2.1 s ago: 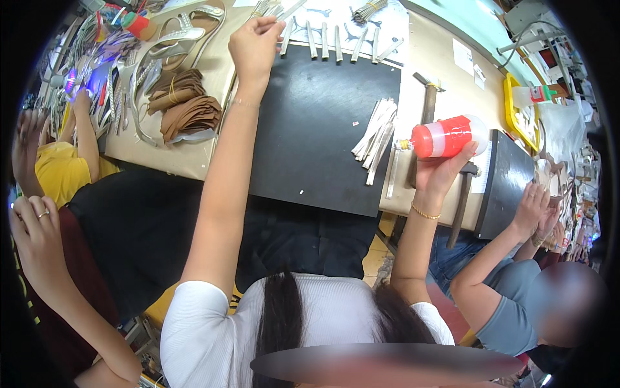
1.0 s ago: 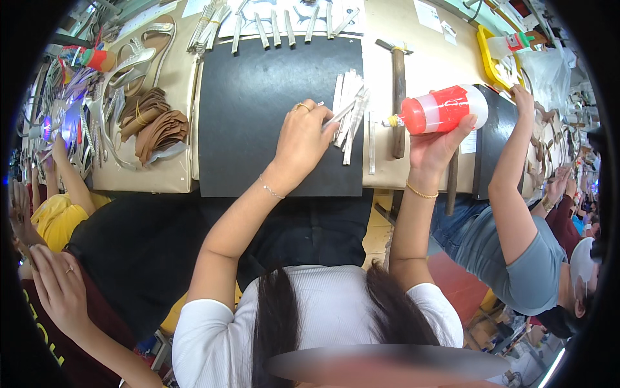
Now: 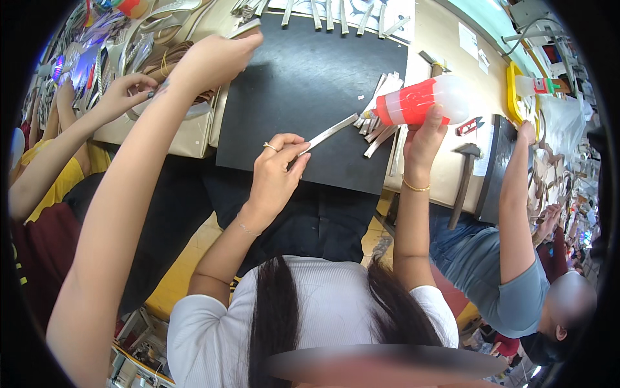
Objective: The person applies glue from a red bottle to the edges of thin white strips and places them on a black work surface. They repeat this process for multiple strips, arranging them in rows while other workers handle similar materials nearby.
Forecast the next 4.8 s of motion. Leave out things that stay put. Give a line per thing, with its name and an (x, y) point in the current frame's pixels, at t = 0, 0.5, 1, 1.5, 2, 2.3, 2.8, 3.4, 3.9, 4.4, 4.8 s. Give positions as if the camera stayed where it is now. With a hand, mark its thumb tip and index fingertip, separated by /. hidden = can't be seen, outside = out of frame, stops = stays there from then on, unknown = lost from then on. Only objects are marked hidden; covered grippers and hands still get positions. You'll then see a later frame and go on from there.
red glue bottle: (421, 102) (408, 100) (393, 102) (357, 118) (401, 104) (453, 114) (460, 127) (474, 151) (477, 150) (484, 161) (489, 163)
thin white strip: (327, 134) (326, 135) (324, 137) (307, 152) (322, 138) (328, 139) (383, 58) outside outside hidden hidden
thin white strip: hidden hidden hidden hidden hidden hidden hidden hidden (410, 110) (382, 131) (399, 118)
left hand: (307, 155)/(308, 143) (308, 159)/(297, 124) (309, 160)/(293, 121) (309, 161)/(293, 122) (307, 160)/(288, 121) (311, 161)/(290, 121) (359, 83)/(342, 34) outside (407, 135)/(408, 122) (407, 146)/(411, 131) (428, 149)/(431, 149)
right hand: (441, 106)/(425, 93) (410, 104)/(413, 92) (390, 105)/(398, 91) (349, 126)/(357, 109) (438, 110)/(411, 87) (486, 127)/(467, 100) (488, 140)/(469, 115) (497, 165)/(483, 142) (502, 168)/(486, 140) (508, 180)/(492, 148) (511, 185)/(496, 152)

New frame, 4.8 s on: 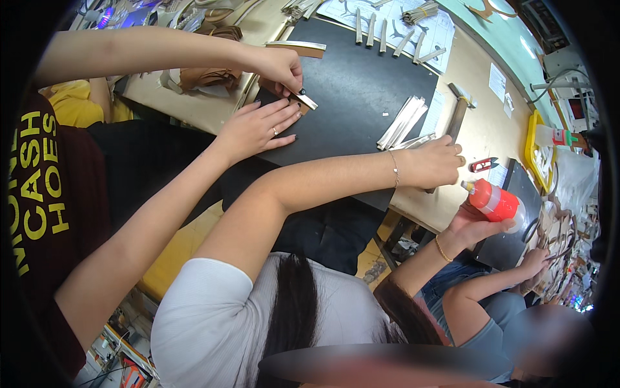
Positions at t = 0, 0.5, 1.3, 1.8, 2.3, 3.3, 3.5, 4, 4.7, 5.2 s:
red glue bottle: (496, 203) (505, 212) (398, 144) (393, 140) (400, 139) (443, 147) (444, 143) (421, 135) (411, 125) (389, 132)
thin white strip: (418, 144) (419, 159) (346, 154) (334, 160) (334, 162) (339, 165) (337, 159) (333, 156) (334, 155) (325, 161)
left hand: (440, 178)/(443, 179) (398, 158)/(403, 151) (340, 162)/(341, 154) (327, 176)/(327, 164) (327, 182)/(323, 169) (319, 189)/(315, 181) (316, 183)/(312, 171) stops
right hand: (514, 226)/(505, 194) (520, 237)/(512, 200) (436, 148)/(404, 123) (429, 139)/(399, 118) (434, 141)/(404, 118) (478, 159)/(453, 128) (474, 157)/(455, 129) (430, 146)/(435, 124) (413, 132)/(418, 117) (385, 141)/(399, 120)

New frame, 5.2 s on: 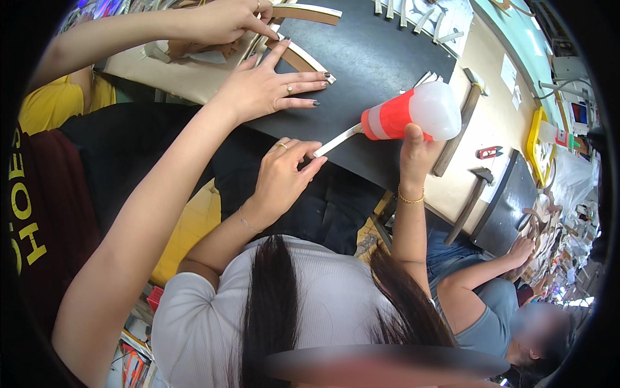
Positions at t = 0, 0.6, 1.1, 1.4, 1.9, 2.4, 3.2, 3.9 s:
red glue bottle: (409, 113) (374, 126) (456, 126) (440, 120) (465, 145) (473, 159) (470, 155) (470, 168)
thin white strip: (339, 140) (321, 153) (350, 135) (350, 135) outside outside outside outside
left hand: (320, 160)/(318, 144) (320, 160)/(320, 133) (323, 161)/(321, 134) (323, 155)/(320, 128) outside (433, 2)/outside unknown
right hand: (408, 124)/(418, 101) (372, 145)/(384, 111) (478, 142)/(466, 113) (461, 135)/(455, 107) (486, 164)/(474, 135) (491, 177)/(480, 151) (490, 172)/(475, 144) (493, 193)/(482, 155)

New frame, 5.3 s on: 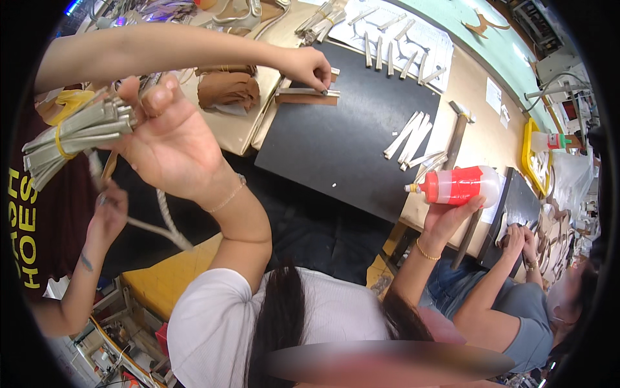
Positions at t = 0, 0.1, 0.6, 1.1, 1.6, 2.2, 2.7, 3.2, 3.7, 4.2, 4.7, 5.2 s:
red glue bottle: (458, 185) (459, 185) (459, 185) (458, 184) (461, 184) (462, 185) (439, 148) (422, 140) (408, 138) (373, 145) (433, 144) (455, 164)
thin white strip: (400, 134) (400, 134) (400, 134) (400, 134) (400, 134) (384, 122) (347, 157) (344, 159) (342, 161) (327, 169) (347, 161) (350, 91)
left hand: (103, 155)/(101, 100) (104, 155)/(99, 101) (101, 161)/(97, 110) (89, 166)/(88, 114) (386, 146)/(381, 134) (366, 140)/(361, 136) (325, 172)/(321, 160) (321, 176)/(318, 166) (322, 176)/(320, 166) (322, 177)/(320, 164) (322, 177)/(319, 166) (323, 103)/(318, 94)
right hand: (484, 201)/(470, 173) (484, 200)/(470, 172) (483, 199)/(469, 172) (484, 199)/(469, 170) (486, 200)/(473, 170) (488, 201)/(475, 172) (450, 158)/(446, 139) (431, 142)/(432, 130) (408, 144)/(414, 130) (371, 155)/(380, 134) (462, 156)/(441, 131) (482, 178)/(467, 155)

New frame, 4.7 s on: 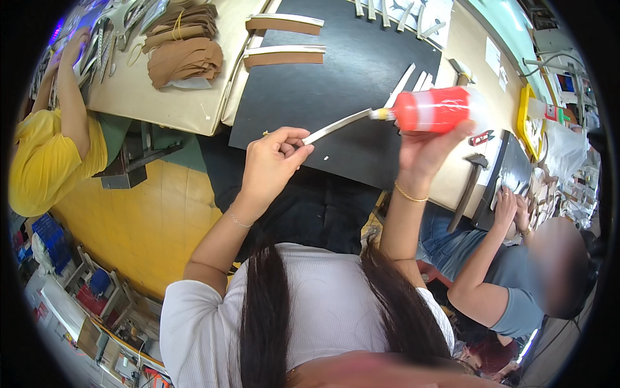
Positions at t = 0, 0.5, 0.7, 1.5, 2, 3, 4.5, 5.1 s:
red glue bottle: (438, 110) (458, 130) (463, 138) (467, 136) (468, 141) (461, 136) (399, 111) (366, 116)
thin white strip: (337, 126) (340, 45) outside outside stops
thin white strip: (400, 85) (400, 85) (400, 85) (411, 83) (375, 101) (328, 131) (320, 127) (304, 138)
left hand: (310, 148)/(305, 135) (307, 62)/(300, 52) outside (394, 102)/(388, 79) (349, 105)/(345, 101) (309, 140)/(305, 125) (299, 142)/(298, 131) (300, 145)/(300, 134)
right hand: (473, 130)/(445, 94) (488, 150)/(469, 120) (488, 158)/(472, 127) (494, 156)/(477, 126) (496, 163)/(478, 129) (489, 157)/(468, 122) (401, 124)/(404, 102) (375, 133)/(375, 99)

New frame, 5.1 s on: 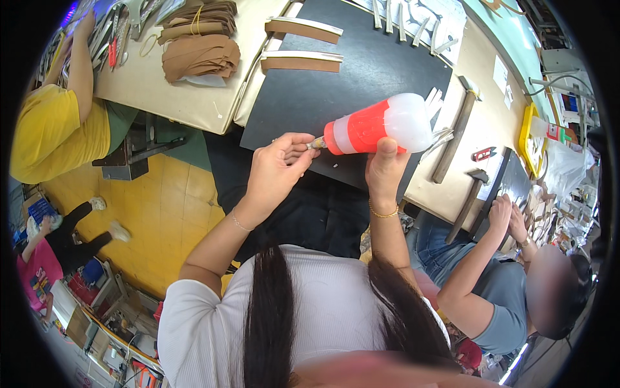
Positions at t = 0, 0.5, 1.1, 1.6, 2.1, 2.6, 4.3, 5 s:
red glue bottle: (378, 127) (441, 129) (403, 128) (457, 151) (474, 174) (477, 179) (437, 133) (401, 129)
thin white strip: (316, 145) (342, 135) (332, 138) (421, 7) (451, 3) (451, 3) hidden hidden
thin white strip: (419, 112) (419, 112) (419, 112) (419, 112) (419, 112) (415, 103) (355, 135) (336, 140)
left hand: (310, 151)/(311, 139) (310, 153)/(310, 141) (311, 150)/(309, 139) (404, 14)/(396, 6) (430, 24)/(422, 2) (387, 110)/(390, 100) (319, 141)/(319, 136) (321, 149)/(320, 139)
right hand: (387, 144)/(387, 111) (463, 146)/(448, 117) (422, 138)/(419, 113) (483, 171)/(463, 136) (494, 195)/(482, 164) (497, 203)/(486, 169) (441, 144)/(444, 125) (403, 142)/(409, 118)

